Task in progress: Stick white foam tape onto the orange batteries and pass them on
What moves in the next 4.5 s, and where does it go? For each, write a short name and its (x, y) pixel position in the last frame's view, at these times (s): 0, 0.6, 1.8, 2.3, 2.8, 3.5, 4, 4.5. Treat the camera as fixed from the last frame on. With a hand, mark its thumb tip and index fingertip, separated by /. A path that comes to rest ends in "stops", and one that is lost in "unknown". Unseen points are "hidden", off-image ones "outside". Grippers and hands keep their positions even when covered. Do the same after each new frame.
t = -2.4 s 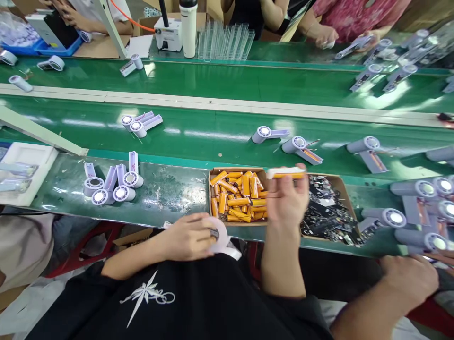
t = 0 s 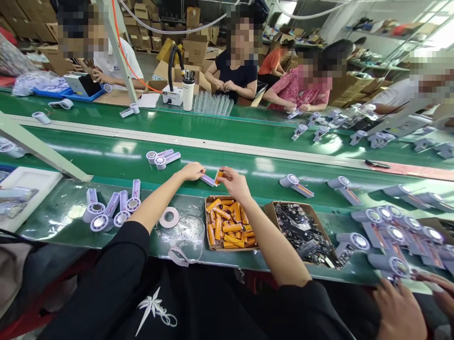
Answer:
white foam tape roll: (169, 217) (169, 217) (169, 217) (170, 218) (171, 219) (175, 205) (193, 212) (196, 219)
orange battery: (219, 178) (215, 177) (220, 180) (223, 183) (229, 183) hidden hidden hidden
lilac handheld fan housing: (203, 176) (210, 177) (216, 178) (220, 180) (224, 180) (247, 176) stops
left hand: (201, 175)/(203, 176) (209, 171)/(209, 172) (216, 170)/(216, 171) (221, 172)/(222, 172) (178, 218)/(177, 217) (175, 217)/(177, 211) (189, 226)/(195, 217) (189, 230)/(200, 223)
right hand: (218, 180)/(217, 172) (216, 180)/(212, 176) (218, 181)/(214, 178) (224, 184)/(227, 183) (231, 183)/(234, 185) (190, 265)/(201, 275) (209, 218)/(212, 208) (231, 205)/(230, 203)

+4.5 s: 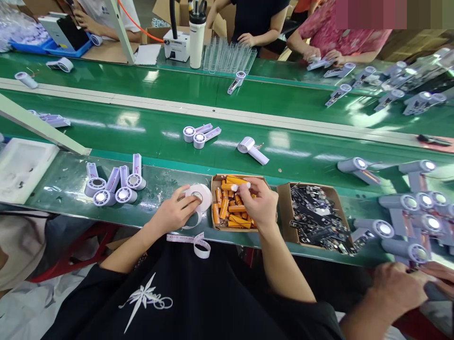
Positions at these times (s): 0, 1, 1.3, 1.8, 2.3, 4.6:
white foam tape roll: (199, 197) (205, 203) (207, 204) (208, 204) (212, 210) hidden
orange battery: (239, 182) (257, 189) (237, 196) (228, 198) (233, 198) (263, 144)
lilac handheld fan housing: (206, 138) (206, 138) (206, 138) (206, 138) (206, 138) (247, 151)
left hand: (191, 208)/(203, 201) (196, 211)/(206, 205) (197, 210)/(208, 206) (196, 210)/(210, 208) (208, 218)/(217, 213) (246, 150)/(243, 146)
right hand: (240, 184)/(238, 181) (250, 193)/(252, 192) (244, 200)/(245, 196) (231, 204)/(227, 201) (229, 202)/(227, 196) (249, 155)/(245, 149)

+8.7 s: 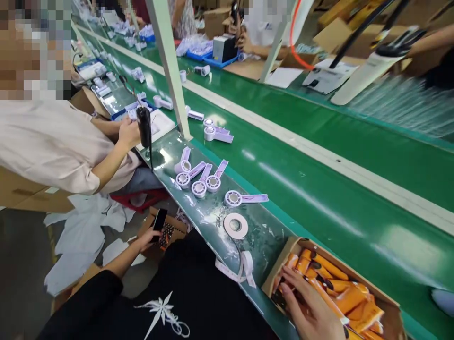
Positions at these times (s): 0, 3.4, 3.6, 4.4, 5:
white foam tape roll: (236, 226) (236, 226) (236, 226) (236, 219) (235, 237)
right hand: (283, 289)/(278, 274) (276, 287)/(271, 274) (280, 288)/(273, 276) (262, 287)/(264, 274) (220, 298)/(214, 302)

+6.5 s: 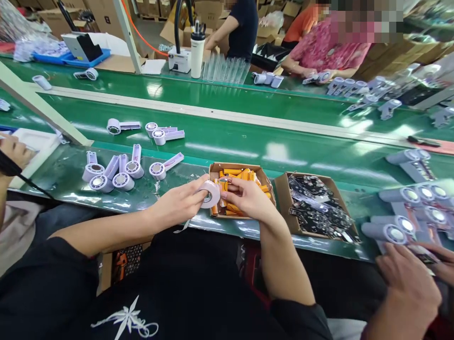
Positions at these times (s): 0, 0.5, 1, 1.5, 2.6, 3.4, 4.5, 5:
white foam tape roll: (209, 195) (203, 218) (173, 204) (173, 204) (173, 204) (181, 197) (197, 197) (204, 202)
lilac handheld fan housing: (165, 167) (165, 167) (180, 161) (210, 145) (220, 145) (243, 138) stops
orange battery: (224, 192) (289, 160) (248, 179) (234, 179) (225, 148) (257, 139) stops
orange battery: hidden hidden hidden hidden hidden hidden (227, 191) (218, 199)
left hand: (195, 197)/(207, 196) (195, 225)/(201, 219) (175, 168)/(180, 164) (206, 149)/(209, 150) (222, 138)/(222, 141) (172, 203)/(178, 201) (186, 201)/(199, 201) (194, 206)/(202, 216)
right hand: (219, 193)/(215, 182) (275, 171)/(281, 166) (248, 187)/(256, 180) (236, 190)/(241, 181) (222, 154)/(220, 150) (212, 203)/(210, 198) (225, 189)/(224, 188) (212, 203)/(207, 190)

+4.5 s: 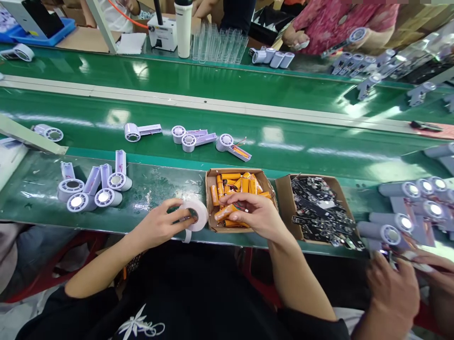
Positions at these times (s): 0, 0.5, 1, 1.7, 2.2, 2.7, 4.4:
white foam tape roll: (193, 214) (201, 219) (216, 255) (173, 215) stops
orange battery: (226, 212) (217, 218) (278, 187) (264, 206) (250, 199) (211, 152) hidden
lilac handheld fan housing: (196, 141) (196, 141) (196, 141) (215, 143) (199, 153) (201, 156) (250, 153)
lilac handheld fan housing: (187, 133) (187, 133) (187, 133) (187, 133) (187, 133) (187, 133) (210, 134)
left hand: (181, 219)/(195, 219) (190, 226)/(199, 235) (206, 253)/(215, 253) (211, 151)/(213, 142) (195, 158)/(196, 158) (203, 145)/(202, 147) (205, 138)/(209, 132)
right hand: (225, 212)/(223, 205) (210, 223)/(204, 206) (268, 190)/(275, 176) (251, 204)/(263, 196) (241, 203)/(251, 191) (208, 155)/(207, 146) (249, 153)/(248, 150)

